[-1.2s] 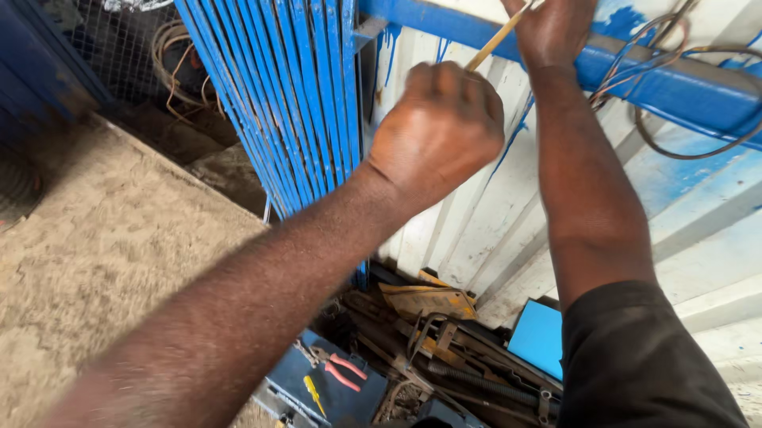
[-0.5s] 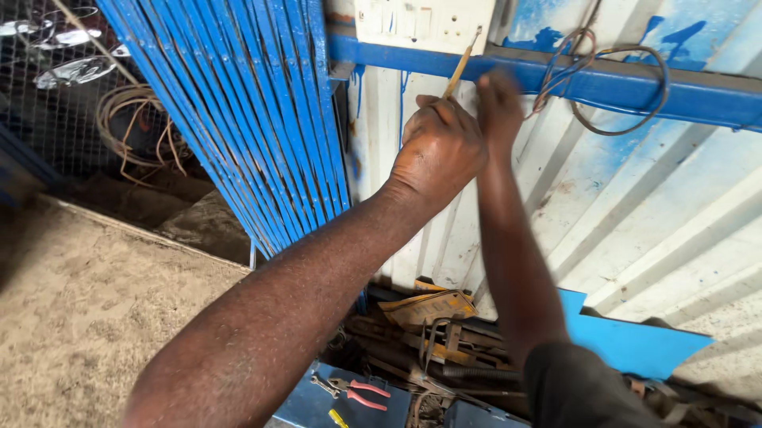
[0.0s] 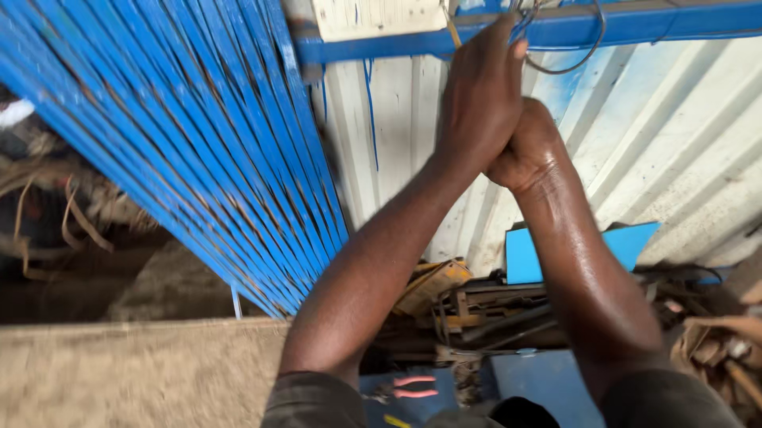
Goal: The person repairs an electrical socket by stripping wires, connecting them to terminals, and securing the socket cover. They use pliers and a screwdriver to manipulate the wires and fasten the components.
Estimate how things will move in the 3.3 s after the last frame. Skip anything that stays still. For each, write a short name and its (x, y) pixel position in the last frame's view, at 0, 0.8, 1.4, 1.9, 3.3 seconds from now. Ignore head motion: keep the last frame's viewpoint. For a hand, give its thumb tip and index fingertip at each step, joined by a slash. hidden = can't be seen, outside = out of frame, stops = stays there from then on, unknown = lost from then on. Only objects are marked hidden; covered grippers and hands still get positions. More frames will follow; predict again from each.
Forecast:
long yellow-shafted screwdriver with green handle: (455, 37) (465, 71) (481, 68) (494, 68) (458, 343)
left hand: (518, 56)/(508, 19) (378, 39)/outside (380, 40)/outside (379, 35)/outside (325, 287)/(318, 284)
right hand: (489, 97)/(466, 100) (489, 120)/(499, 117) (495, 108)/(524, 110) (507, 116)/(535, 123) (451, 386)/(465, 381)

